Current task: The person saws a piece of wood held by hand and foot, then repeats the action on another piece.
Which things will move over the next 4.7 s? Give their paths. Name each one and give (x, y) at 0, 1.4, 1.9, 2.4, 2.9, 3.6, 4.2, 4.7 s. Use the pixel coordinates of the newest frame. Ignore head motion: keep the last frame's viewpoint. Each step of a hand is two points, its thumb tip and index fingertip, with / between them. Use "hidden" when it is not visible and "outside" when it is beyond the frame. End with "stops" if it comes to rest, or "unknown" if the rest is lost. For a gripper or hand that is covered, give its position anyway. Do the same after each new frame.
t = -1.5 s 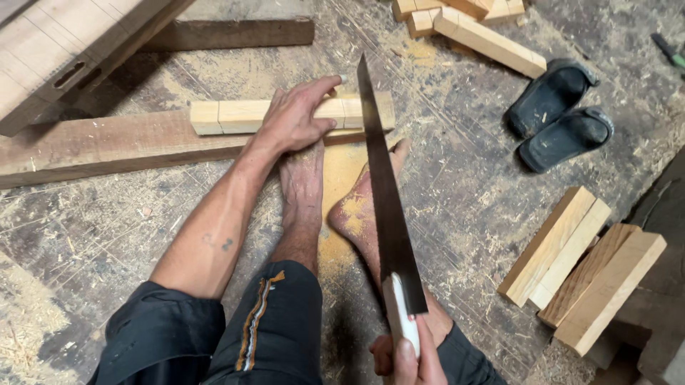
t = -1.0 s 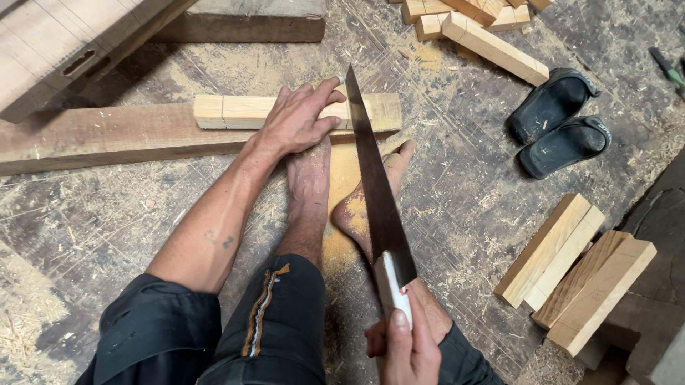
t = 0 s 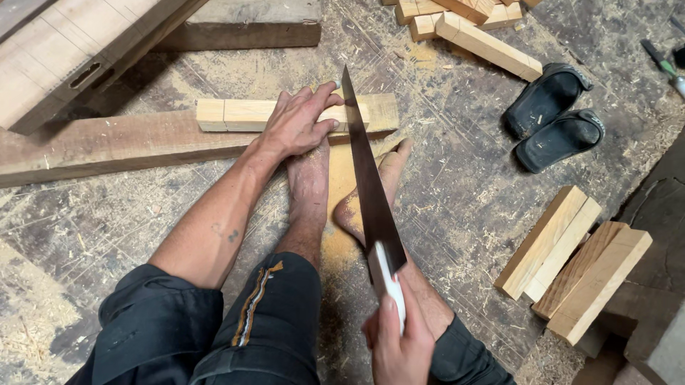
hand saw with white handle: (371, 192) (362, 134) (361, 129) (362, 146) (368, 172) (356, 125) (356, 119) (348, 115)
left hand: (333, 126)/(336, 90) (332, 120)/(335, 89) (330, 121)/(329, 88) (335, 123)/(333, 106) (333, 120)/(329, 103) (331, 124)/(326, 107) stops
right hand: (386, 289)/(392, 263) (372, 225)/(373, 206) (373, 219)/(369, 201) (375, 231)/(369, 218) (382, 266)/(379, 245) (365, 206)/(361, 192) (368, 210)/(364, 203) (361, 193)/(356, 187)

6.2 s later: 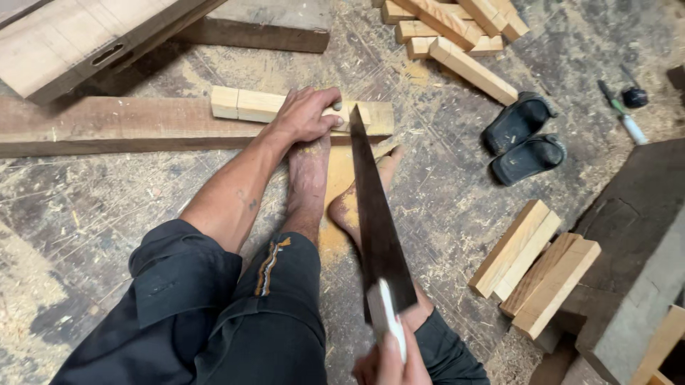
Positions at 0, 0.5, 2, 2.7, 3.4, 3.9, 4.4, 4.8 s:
hand saw with white handle: (378, 227) (377, 218) (355, 116) (360, 116) (377, 159) (526, 251) (497, 240) (483, 234)
pale wood piece with saw cuts: (287, 108) (285, 111) (283, 106) (287, 108) (289, 101) (306, 107) (282, 107) (278, 109)
left hand: (337, 121)/(332, 107) (335, 121)/(332, 105) (335, 118)/(334, 102) (339, 119)/(336, 101) (342, 110)/(339, 84) (321, 123)/(318, 102) (285, 123)/(284, 102) (285, 122)/(285, 101)
right hand: (388, 318)/(384, 296) (405, 294)/(400, 267) (364, 187)/(357, 180) (372, 182)/(361, 184) (392, 240)/(394, 220) (498, 191)/(457, 159) (429, 150)/(381, 123) (426, 144)/(379, 116)

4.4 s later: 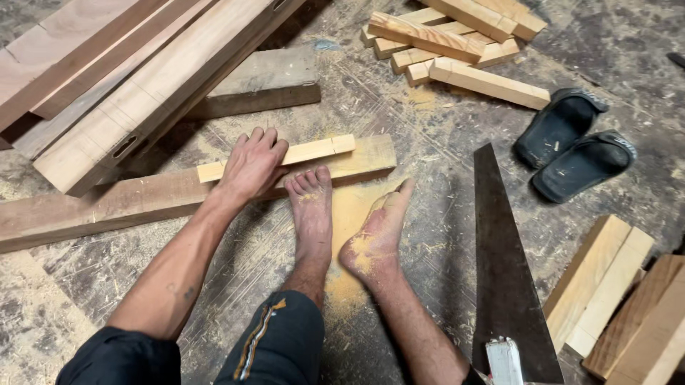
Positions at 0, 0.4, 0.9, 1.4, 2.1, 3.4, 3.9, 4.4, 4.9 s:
hand saw with white handle: (505, 273) (487, 267) (459, 266) (372, 222) (349, 189) outside outside outside (618, 363)
pale wood piece with saw cuts: (278, 157) (277, 161) (291, 154) (295, 151) (309, 146) (315, 196) (456, 1) stops
yellowish wood piece with pencil marks: (583, 280) (583, 280) (583, 280) (583, 280) (583, 280) (583, 280) (583, 280) (560, 253) (521, 195)
left hand: (282, 171)/(279, 152) (283, 170)/(282, 150) (311, 153)/(309, 138) (321, 151)/(314, 125) (323, 156)/(313, 138) (347, 239)/(362, 219) (526, 225)/(540, 216) (530, 313)/(526, 261) (484, 222)/(483, 204)
right hand: (408, 178)/(355, 158) (406, 172)/(354, 152) (397, 187)/(354, 171) (409, 334)/(406, 308) (374, 280)/(368, 272) (407, 285)/(358, 263) outside outside (472, 365)/(458, 346)

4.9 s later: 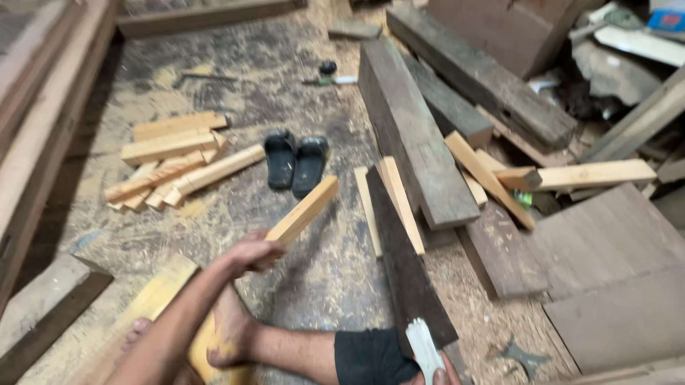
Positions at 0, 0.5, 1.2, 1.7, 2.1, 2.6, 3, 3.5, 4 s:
hand saw with white handle: (404, 262) (421, 266) (217, 301) (186, 306) (165, 317) (159, 321) (162, 331) (187, 328) (185, 336)
yellowish wood piece with pencil marks: (295, 218) (118, 301) outside (40, 364) (42, 364) (45, 365) (47, 365) (50, 364) (42, 367)
left hand: (283, 252)/(279, 242) (91, 331)/(65, 302) (81, 314)/(52, 289) (124, 307)/(99, 281) (126, 313)/(99, 284) (127, 310)/(109, 284) (130, 311)/(110, 286) stops
right hand: (350, 346)/(335, 344) (171, 281)/(167, 293) (70, 316)/(56, 302) (254, 374)/(253, 350) (232, 376)/(229, 347) (214, 376)/(218, 350) outside/(219, 356) outside/(252, 364) outside/(247, 375)

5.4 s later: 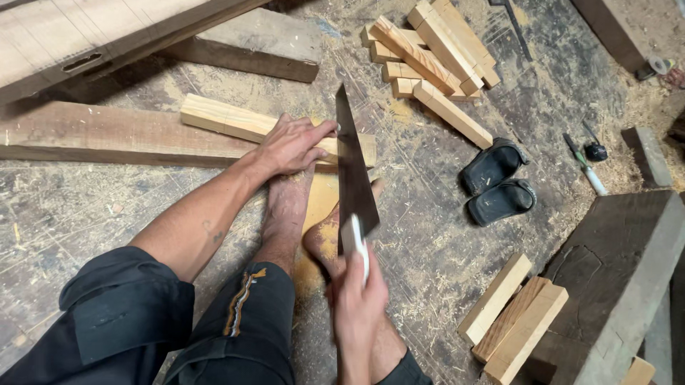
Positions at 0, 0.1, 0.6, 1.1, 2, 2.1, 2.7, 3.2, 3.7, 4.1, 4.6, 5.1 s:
hand saw with white handle: (355, 176) (354, 212) (351, 171) (349, 162) (353, 259) (352, 226) (348, 234) (351, 261) (349, 236) (351, 245) (355, 214) (359, 252)
right hand: (356, 264)/(349, 253) (360, 297)/(356, 282) (353, 272)/(344, 261) (347, 246)/(343, 233) (362, 365)/(367, 343) (353, 333)/(352, 312) (351, 339)/(352, 320) (347, 349)/(342, 329) (350, 341)/(347, 324) (359, 380)/(368, 336) (358, 312)/(356, 292) (373, 360)/(371, 335)

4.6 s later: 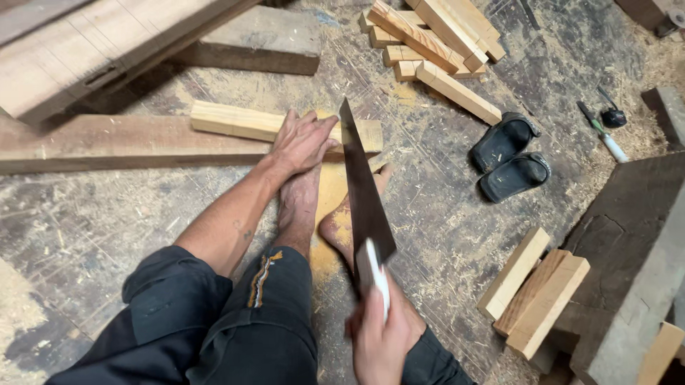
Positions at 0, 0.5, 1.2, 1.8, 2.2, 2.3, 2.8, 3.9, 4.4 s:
hand saw with white handle: (365, 195) (372, 232) (364, 190) (362, 175) (371, 231) (371, 221) (375, 247) (357, 194) (345, 127)
right hand: (375, 288)/(373, 270) (394, 333)/(391, 310) (369, 284)/(367, 268) (374, 266)/(368, 256) (390, 324)/(391, 300) (388, 325)/(387, 299) (386, 326)/(379, 307) (369, 282)/(368, 261) (355, 213)/(351, 203)

